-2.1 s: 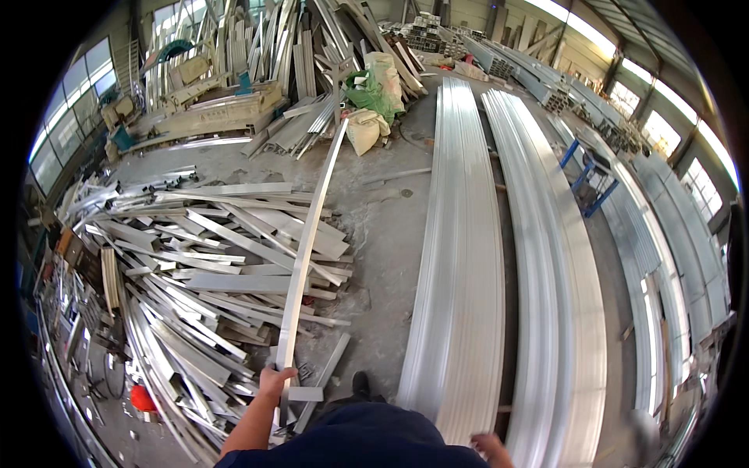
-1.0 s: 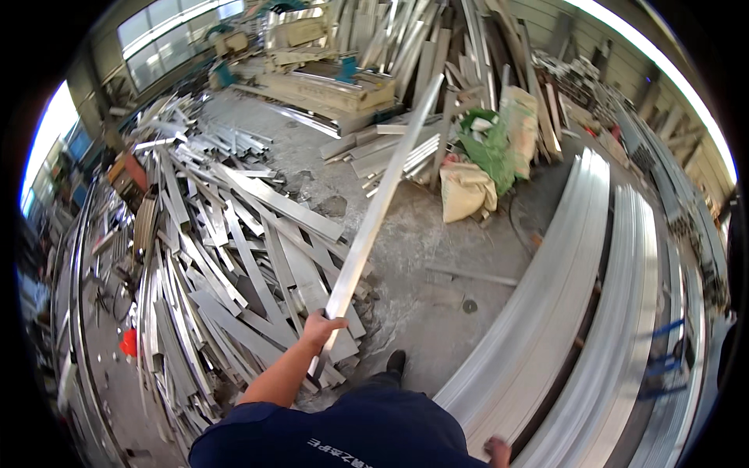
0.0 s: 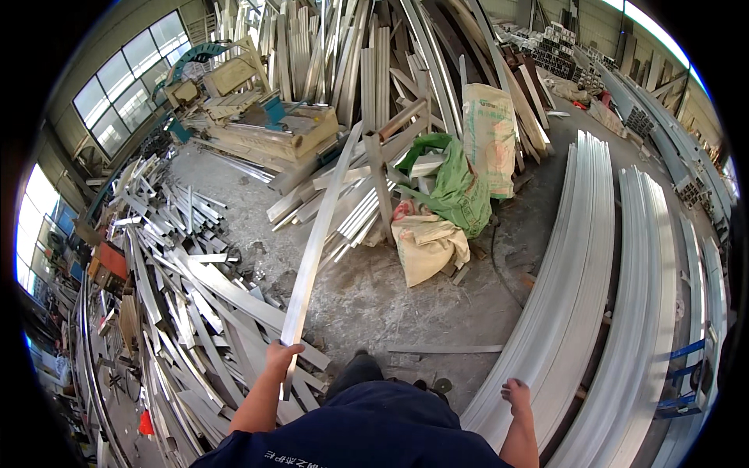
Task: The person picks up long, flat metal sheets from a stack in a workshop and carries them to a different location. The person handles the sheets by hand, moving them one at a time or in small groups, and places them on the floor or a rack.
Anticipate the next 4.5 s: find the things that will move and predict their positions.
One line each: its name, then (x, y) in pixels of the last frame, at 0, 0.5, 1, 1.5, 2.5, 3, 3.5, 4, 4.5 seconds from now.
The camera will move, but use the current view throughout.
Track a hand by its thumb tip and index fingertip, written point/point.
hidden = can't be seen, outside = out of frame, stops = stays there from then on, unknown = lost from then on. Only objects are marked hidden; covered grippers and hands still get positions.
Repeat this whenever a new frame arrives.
long narrow silver metal bar: (311, 253) (338, 186) (331, 180) (350, 192) hidden hidden hidden hidden hidden
left hand: (299, 346)/(287, 345) (325, 232)/(314, 234) (342, 220)/(337, 217) (394, 274)/(387, 276) (528, 344)/(525, 339) outside outside unknown
right hand: (508, 381)/(506, 381) (484, 384)/(483, 390) (477, 347)/(482, 353) (413, 434)/(415, 434) (332, 465)/(322, 458) (329, 420)/(329, 410) outside outside outside

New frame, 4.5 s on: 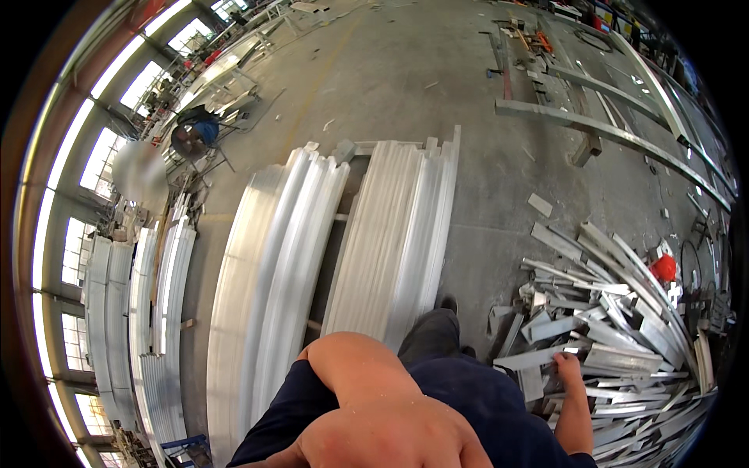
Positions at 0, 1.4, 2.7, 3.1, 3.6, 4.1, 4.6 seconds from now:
left hand: outside (417, 117)/(408, 129) (348, 80)/(353, 83) (293, 98)/(298, 102) (257, 123)/(263, 124) (232, 159)/(238, 158) (194, 222)/(200, 219)
right hand: (555, 356)/(553, 359) (513, 68)/(514, 72) (333, 36)/(336, 37) (301, 58)/(305, 58) (247, 101)/(250, 101) (200, 149)/(202, 148) (181, 197)/(183, 196)

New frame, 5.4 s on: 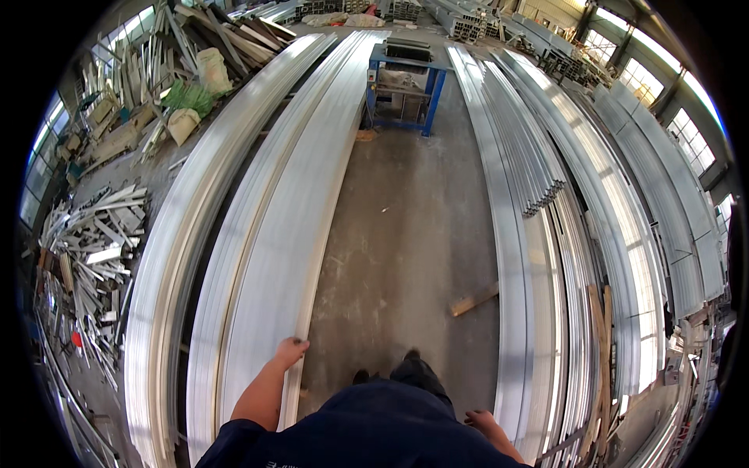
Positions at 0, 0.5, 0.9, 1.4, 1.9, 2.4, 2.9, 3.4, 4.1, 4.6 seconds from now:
bundle of long silver metal tubes: hidden hidden hidden hidden (538, 142) (535, 120) (488, 91) (469, 80) (460, 71) (423, 66)
left hand: (310, 345)/(304, 349) (327, 304)/(319, 314) (340, 205)/(334, 213) (386, 143)/(380, 149) (440, 134)/(433, 136) (534, 135)/(530, 143) (481, 106)/(474, 115) (457, 91)/(446, 99) (436, 89)/(424, 92) (423, 103)/(411, 110)
right hand: (467, 413)/(467, 417) (479, 260)/(480, 267) (486, 220)/(489, 227) (531, 187)/(529, 193) (562, 184)/(559, 187) (561, 167)/(560, 167) (533, 161)/(531, 162) (487, 99)/(483, 107) (465, 73)/(457, 77) (427, 70)/(424, 82)

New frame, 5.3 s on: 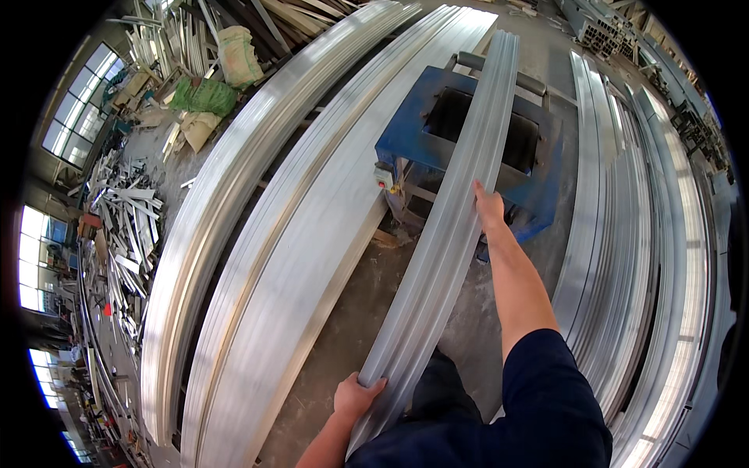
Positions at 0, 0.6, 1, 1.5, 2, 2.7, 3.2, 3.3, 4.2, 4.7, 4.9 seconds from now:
bundle of long silver metal tubes: (451, 222) (405, 337) (403, 352) (447, 281) (465, 210) (410, 315) (425, 401) (430, 462) (398, 417) (442, 286) (456, 239)
left hand: (386, 382)/(365, 386) outside outside (362, 437)/(357, 430) (430, 276)/(411, 286) outside outside/(258, 459) outside/(250, 454) outside/(212, 461) (349, 462)/(336, 462) (382, 390)/(367, 388)
right hand: (475, 182)/(483, 195) (402, 363)/(420, 355) (393, 413)/(370, 407) (439, 309)/(442, 314) (468, 213)/(490, 218) (413, 330)/(428, 322) (505, 386)/(486, 325) (648, 388)/(625, 312) (325, 466)/(339, 427) (369, 367)/(388, 348) (415, 258)/(435, 227)

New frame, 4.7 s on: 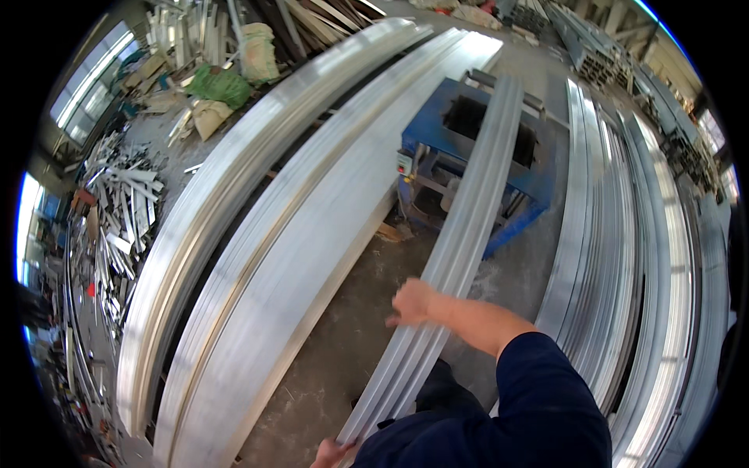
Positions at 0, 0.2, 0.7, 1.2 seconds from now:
bundle of long silver metal tubes: (456, 252) (470, 209) (478, 195) (485, 166)
left hand: (355, 444)/(339, 445) (398, 354)/(380, 358) (440, 272)/(419, 285) (473, 194)/(449, 210)
right hand: (392, 322)/(408, 307) (436, 222)/(453, 197) (452, 199)/(472, 177) (493, 358)/(509, 344)

